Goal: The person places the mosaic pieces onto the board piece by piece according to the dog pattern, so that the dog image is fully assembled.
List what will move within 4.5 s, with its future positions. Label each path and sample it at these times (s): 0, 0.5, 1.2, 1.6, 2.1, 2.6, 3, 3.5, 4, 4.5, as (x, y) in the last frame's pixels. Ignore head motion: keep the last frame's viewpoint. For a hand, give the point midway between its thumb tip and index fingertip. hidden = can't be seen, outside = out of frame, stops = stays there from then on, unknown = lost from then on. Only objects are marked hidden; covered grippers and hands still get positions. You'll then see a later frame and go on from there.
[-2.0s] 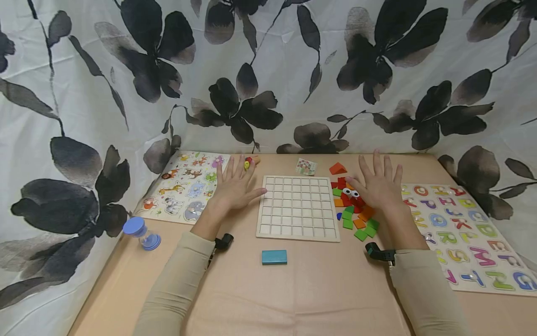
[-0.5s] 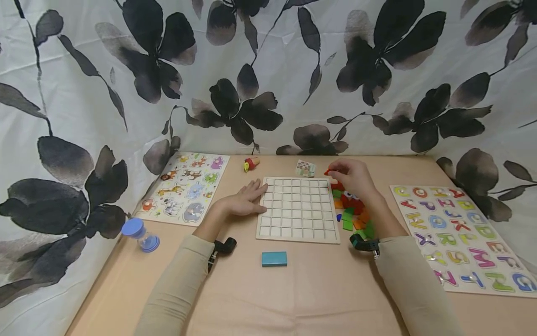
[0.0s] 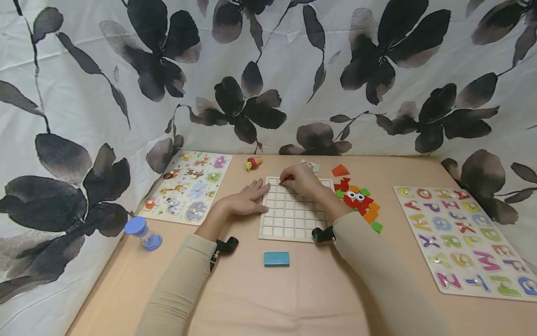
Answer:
orange square mosaic tile: hidden hidden hidden hidden (353, 189) (333, 170) (295, 177) (291, 180) stops
right hand: (280, 182) (280, 184) (299, 178) (350, 181) (352, 187) (333, 168) (295, 177) (289, 180) (293, 177) (360, 183)

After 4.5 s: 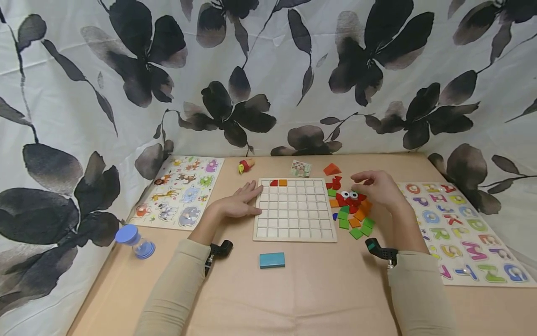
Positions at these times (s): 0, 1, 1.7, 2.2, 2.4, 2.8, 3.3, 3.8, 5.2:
red rounded mosaic tile: hidden (357, 198) (303, 177) (291, 181) stops
red rounded mosaic tile: hidden hidden hidden (336, 184) (336, 184) (336, 184) (336, 184) (336, 184) (266, 187)
right hand: (351, 182) (358, 196) (302, 176) (288, 179) (288, 180) (289, 181) (328, 171) (334, 180) (265, 186)

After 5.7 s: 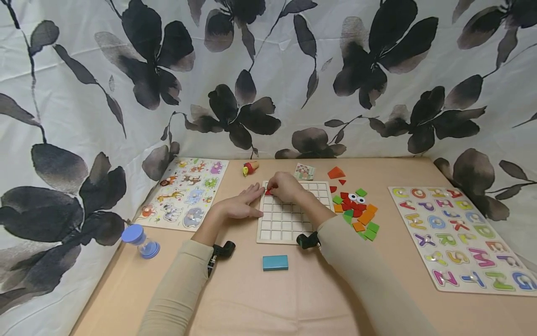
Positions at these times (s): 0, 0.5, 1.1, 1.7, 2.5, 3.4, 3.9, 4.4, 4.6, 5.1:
white eye mosaic tile: (352, 197) (352, 197) (352, 197) (352, 195) (287, 186) (275, 195) stops
right hand: (267, 191) (280, 185) (340, 185) (349, 192) (287, 183) (273, 193) (306, 177) (341, 186) (342, 188) (343, 191)

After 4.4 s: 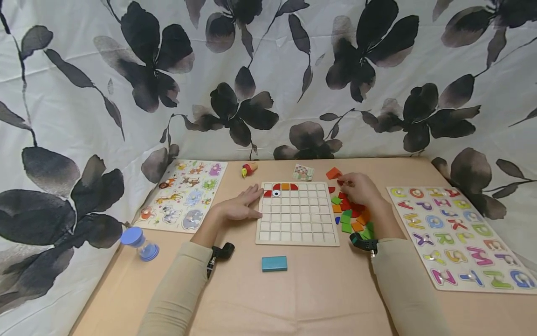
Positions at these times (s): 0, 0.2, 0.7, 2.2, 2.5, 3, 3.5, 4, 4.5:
red triangle mosaic tile: (340, 183) (340, 183) (342, 185) (286, 192) stops
right hand: (339, 183) (340, 185) (342, 188) (283, 194) (287, 189) (332, 180) (340, 194) (339, 188) (353, 195)

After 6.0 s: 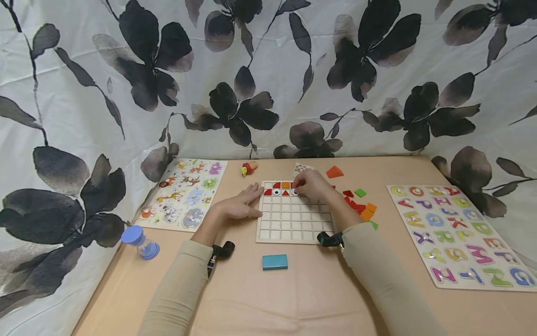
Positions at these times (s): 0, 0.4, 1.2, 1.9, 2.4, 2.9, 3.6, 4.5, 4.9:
red rounded mosaic tile: (348, 193) (348, 193) (346, 193) (335, 183) (306, 186) (302, 191) stops
green square mosaic tile: (360, 192) (360, 192) (360, 192) (360, 192) (360, 192) (360, 192) (360, 192) (359, 193) (344, 185)
right hand: (293, 189) (292, 190) (346, 190) (334, 182) (305, 185) (299, 189) (306, 188) (358, 194) (341, 185)

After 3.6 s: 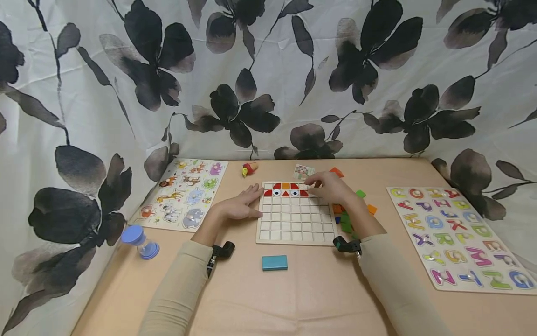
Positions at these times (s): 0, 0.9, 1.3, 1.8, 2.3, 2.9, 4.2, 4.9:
green square mosaic tile: (360, 194) (359, 194) (345, 186) (276, 193) (267, 199) stops
red rounded mosaic tile: (332, 190) (332, 190) (332, 190) (332, 190) (332, 190) (332, 190) (333, 191) (276, 197)
right hand: (307, 189) (359, 195) (341, 186) (275, 191) (264, 198) (271, 194) (332, 189) (275, 200)

